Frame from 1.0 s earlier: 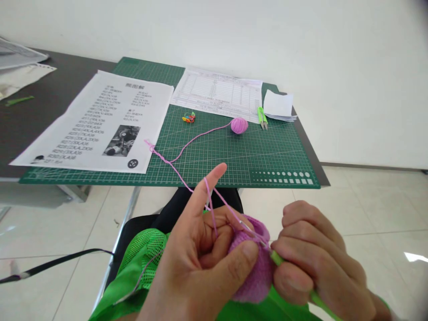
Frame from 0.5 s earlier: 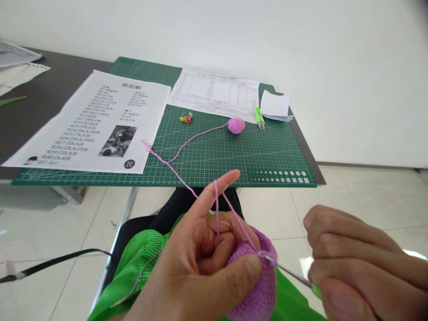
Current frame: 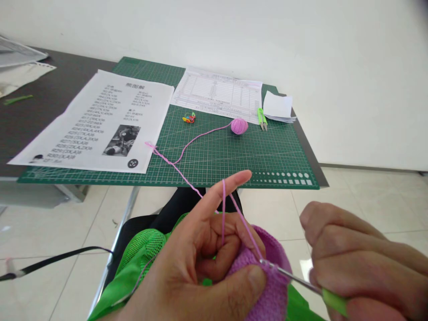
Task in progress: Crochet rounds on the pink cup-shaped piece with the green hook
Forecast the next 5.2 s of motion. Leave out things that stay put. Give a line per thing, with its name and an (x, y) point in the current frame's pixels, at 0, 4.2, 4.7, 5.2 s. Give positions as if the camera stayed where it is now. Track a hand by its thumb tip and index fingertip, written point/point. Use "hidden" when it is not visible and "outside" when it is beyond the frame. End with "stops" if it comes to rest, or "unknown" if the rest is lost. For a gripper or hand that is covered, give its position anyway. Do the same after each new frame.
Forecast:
pink cup-shaped crochet piece: (266, 278) (268, 206) (270, 251) (264, 264)
green crochet hook: (338, 304) (354, 258) hidden hidden
right hand: (322, 271)/(315, 292) (287, 199)/(275, 219) (277, 243)/(304, 292) outside/(301, 305)

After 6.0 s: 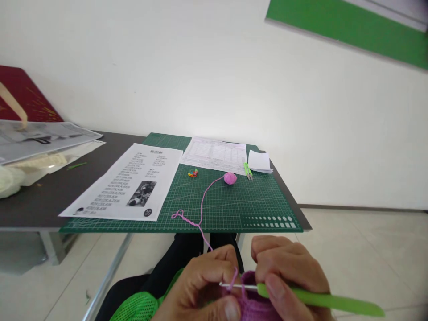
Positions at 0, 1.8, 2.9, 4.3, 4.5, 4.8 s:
pink cup-shaped crochet piece: (255, 301) hidden (231, 256) (253, 285) (250, 285) (246, 290)
green crochet hook: (301, 297) (267, 196) (252, 188) stops
right hand: (260, 272)/(271, 298) (244, 201)/(241, 204) (237, 278)/(235, 253) (238, 261)/(235, 265) (236, 261)/(234, 263) (230, 266)/(230, 266)

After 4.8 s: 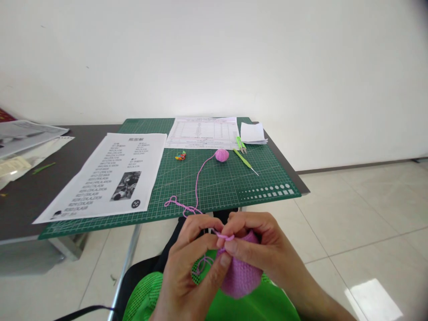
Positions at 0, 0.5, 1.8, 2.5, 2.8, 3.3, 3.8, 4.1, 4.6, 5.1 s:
pink cup-shaped crochet piece: (241, 267) (242, 279) (218, 280) (220, 304) (197, 307) (206, 315) outside outside outside outside
left hand: (229, 253)/(234, 256) (242, 262)/(247, 273) (204, 267)/(214, 282) (222, 277)/(223, 288) (216, 286)/(217, 287) (235, 290)/outside (238, 309)/outside (238, 313)/outside outside outside
right hand: (221, 247)/(221, 247) (230, 244)/(238, 252) (307, 139)/(316, 147) (279, 120)/(291, 131) (223, 229)/(223, 231) (232, 255)/outside (225, 252)/(238, 313) (238, 233)/(254, 304) (237, 242)/(216, 237) (218, 319)/(215, 317)

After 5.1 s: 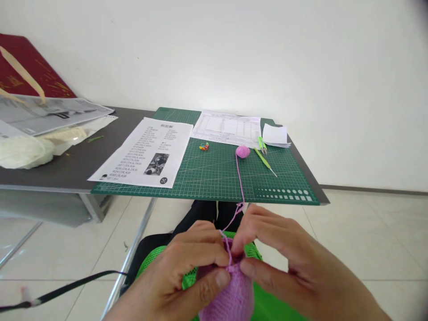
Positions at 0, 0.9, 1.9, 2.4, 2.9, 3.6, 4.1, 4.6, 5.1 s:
pink cup-shaped crochet piece: (227, 287) (226, 259) (230, 268) (226, 262) (228, 274) (223, 263) (227, 276) (230, 273) (225, 273)
left hand: (231, 272)/(232, 296) (233, 250)/(236, 269) (236, 248)/(238, 271) (228, 246)/(231, 270) (229, 249)/(234, 273) (228, 241)/(230, 263) (236, 248)/(237, 269) (232, 249)/(235, 275) (233, 251)/(237, 277)
right hand: (239, 274)/(238, 271) (242, 253)/(235, 259) (252, 248)/(242, 256) (253, 233)/(247, 245) (248, 249)/(243, 254) (273, 223)/(261, 229) (248, 243)/(244, 260) (256, 240)/(255, 261) (243, 252)/(230, 246)

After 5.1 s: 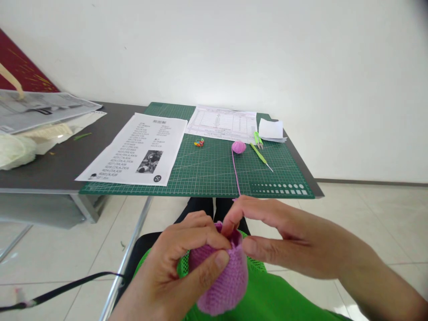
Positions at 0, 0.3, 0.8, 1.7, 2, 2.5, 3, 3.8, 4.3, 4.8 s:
pink cup-shaped crochet piece: (221, 272) (220, 285) (229, 289) (230, 296) (243, 306) (236, 294) (233, 269) (242, 256) (250, 279) (240, 285)
left hand: (228, 249)/(232, 276) (240, 280)/(236, 273) (251, 278)/(256, 293) (241, 295)/(237, 316) (248, 314)/outside (240, 281)/(242, 297) (236, 267)/(232, 271) (245, 259)/(236, 277) (259, 286)/(249, 296) (236, 301)/(228, 309)
right hand: (238, 251)/(225, 244) (242, 280)/(243, 271) (273, 249)/(288, 276) (304, 147)/(318, 157) (295, 161)/(292, 172) (255, 300)/(242, 279) (250, 270)/(264, 270) (256, 217)/(247, 212) (275, 212)/(281, 229) (368, 115)/(386, 119)

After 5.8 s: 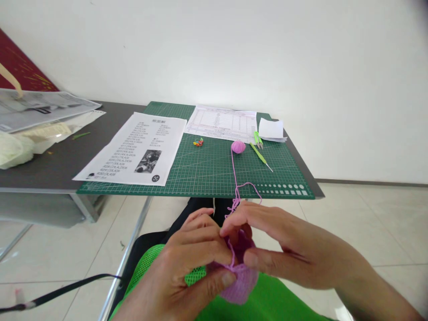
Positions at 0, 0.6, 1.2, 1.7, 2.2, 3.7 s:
pink cup-shaped crochet piece: (237, 269) (230, 277) (224, 279) (230, 263) (235, 263) (239, 276)
left hand: (238, 270)/(231, 283) (236, 288)/(228, 304) (213, 302)/(214, 313) (234, 290)/(226, 282) (231, 271)/(231, 287) (242, 287)/(230, 301)
right hand: (246, 273)/(228, 250) (297, 203)/(302, 230) (278, 203)/(265, 186) (242, 272)/(255, 275) (234, 265)/(244, 273) (237, 280)/(255, 285)

